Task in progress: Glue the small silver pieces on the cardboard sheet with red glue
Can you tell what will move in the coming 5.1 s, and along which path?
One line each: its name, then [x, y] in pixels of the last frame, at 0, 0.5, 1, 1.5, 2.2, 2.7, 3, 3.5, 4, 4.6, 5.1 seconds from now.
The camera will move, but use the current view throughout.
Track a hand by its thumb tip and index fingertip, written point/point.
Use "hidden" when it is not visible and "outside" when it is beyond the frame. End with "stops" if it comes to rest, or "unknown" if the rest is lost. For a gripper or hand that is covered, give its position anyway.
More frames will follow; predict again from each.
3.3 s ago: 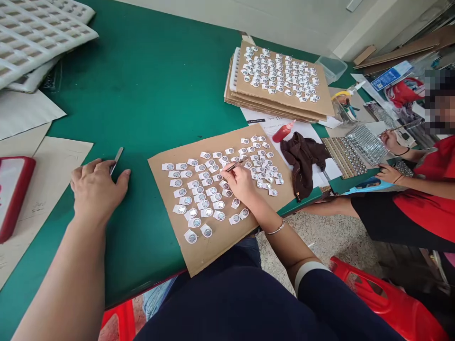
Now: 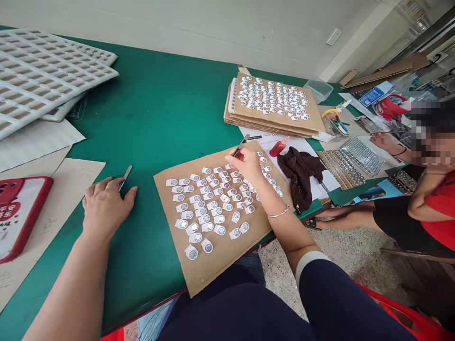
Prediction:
metal tweezers: [240, 147] [240, 156] [237, 157] [235, 154] [231, 156] [236, 155] [222, 153] [220, 158] [218, 159] [258, 142] [271, 141]
left hand: [136, 186]/[122, 178] [137, 185]/[123, 177] [137, 186]/[124, 178] [137, 186]/[123, 178] [138, 186]/[124, 178] [136, 187]/[124, 179] [135, 188]/[124, 179] [135, 188]/[123, 179] [135, 187]/[124, 179] [142, 177]/[134, 167] [206, 169]/[208, 167]
right hand: [227, 158]/[230, 158] [229, 164]/[230, 165] [226, 166]/[227, 167] [223, 161]/[225, 162] [221, 163]/[222, 165] [222, 161]/[223, 163] [211, 162]/[213, 162] [209, 166]/[210, 167] [209, 166]/[209, 168] [241, 143]/[244, 142] [258, 135]/[259, 135]

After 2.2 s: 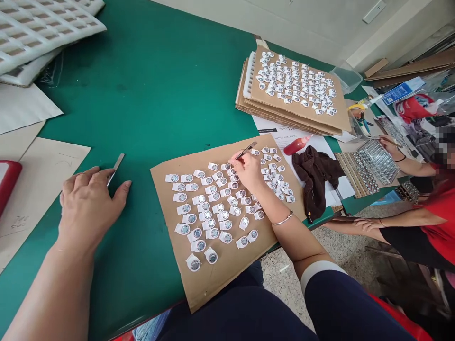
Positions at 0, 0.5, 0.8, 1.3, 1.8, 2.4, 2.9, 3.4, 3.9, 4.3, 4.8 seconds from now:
metal tweezers: [244, 152] [252, 152] [236, 148] [231, 153] [228, 154] [285, 140] [300, 139] [279, 147] [247, 167] [244, 170] [245, 184]
small silver piece on white tab: [213, 167] [213, 167] [213, 167] [213, 167] [213, 167] [213, 167] [212, 165] [217, 167] [210, 175] [209, 179] [210, 181]
left hand: [129, 180]/[112, 168] [127, 181]/[112, 169] [126, 182]/[112, 169] [127, 182]/[111, 169] [126, 182]/[112, 169] [134, 172]/[124, 157] [213, 164]/[214, 161] [219, 168]/[217, 167] [213, 176]/[213, 174] [212, 179]/[212, 177] [215, 180]/[212, 178]
right hand: [231, 159]/[232, 161] [234, 158]/[235, 159] [221, 157]/[223, 157] [218, 161]/[218, 162] [217, 162]/[217, 164] [264, 140]/[266, 138] [287, 131]/[286, 131] [267, 141]/[264, 136] [231, 164]/[229, 158] [228, 170]/[225, 163] [222, 182]/[218, 174]

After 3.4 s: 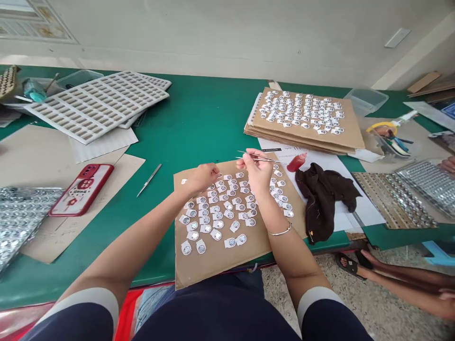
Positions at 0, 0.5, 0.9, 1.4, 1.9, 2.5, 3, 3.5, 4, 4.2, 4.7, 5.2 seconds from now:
metal tweezers: [259, 158] [232, 173] [229, 175] [229, 185] [226, 189] [223, 191] [222, 193] [223, 194] [223, 193] [223, 192] [232, 179] [231, 174]
small silver piece on white tab: [219, 175] [209, 179] stops
left hand: [219, 176]/[218, 175] [210, 179]/[211, 178] [208, 181]/[209, 180] stops
right hand: [246, 153]/[247, 150] [219, 170]/[221, 166] [217, 174]/[218, 169] [212, 182]/[210, 176] [209, 185]/[206, 181] [209, 184]/[204, 181] [208, 186]/[202, 182] [208, 186]/[203, 182] [209, 185]/[204, 183] [209, 185]/[204, 183] [216, 179]/[216, 174] [217, 175]/[218, 172]

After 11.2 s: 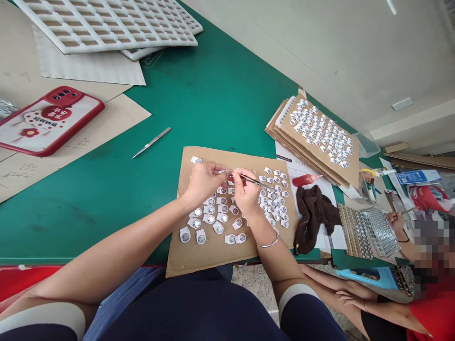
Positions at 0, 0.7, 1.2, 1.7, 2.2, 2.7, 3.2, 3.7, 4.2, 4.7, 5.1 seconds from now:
metal tweezers: [252, 180] [253, 180] [252, 179] [270, 180] [270, 176] [261, 184] [260, 183] [338, 189] [350, 198] [333, 177] [313, 177]
small silver piece on white tab: [223, 172] [223, 173] [224, 172] [226, 171] [228, 168] [231, 168] [230, 169] [243, 152] [240, 160] stops
left hand: [228, 174]/[228, 174] [229, 174]/[227, 174] [230, 175]/[228, 175] [227, 172]/[225, 170] [234, 169]/[230, 167] [238, 171]/[236, 166] [237, 172]/[234, 167] [249, 159]/[245, 154] [227, 141]/[219, 145] [176, 136]/[173, 145] [180, 141]/[174, 148]
right hand: [236, 175]/[234, 174] [236, 175]/[234, 174] [236, 175]/[234, 174] [251, 171]/[253, 165] [252, 167]/[252, 162] [249, 169]/[246, 164] [245, 171]/[246, 166] [344, 171]/[336, 164] [370, 192]/[351, 174] [344, 177]/[336, 173] [321, 171]/[320, 169]

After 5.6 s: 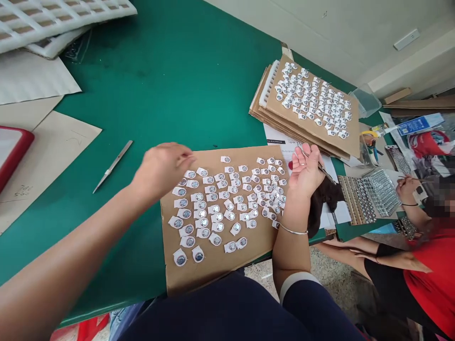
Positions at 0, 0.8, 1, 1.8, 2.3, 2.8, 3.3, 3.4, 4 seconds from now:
metal tweezers: [317, 165] [355, 175] [386, 198] [203, 304] [205, 295] [201, 296] [204, 294] [204, 293] [204, 287]
small silver piece on white tab: [225, 159] [215, 172] [168, 227] [161, 273] stops
left hand: [193, 157]/[192, 156] [221, 176]/[216, 172] [169, 229]/[173, 218] [165, 280]/[168, 267] [165, 277]/[170, 266] [164, 279]/[170, 268] stops
right hand: [319, 151]/[313, 147] [366, 169]/[355, 150] [395, 197]/[385, 181] [182, 301]/[175, 295] [184, 292]/[179, 285] [182, 291]/[176, 287] [182, 289]/[177, 286] [182, 289]/[178, 284] [183, 285]/[179, 278]

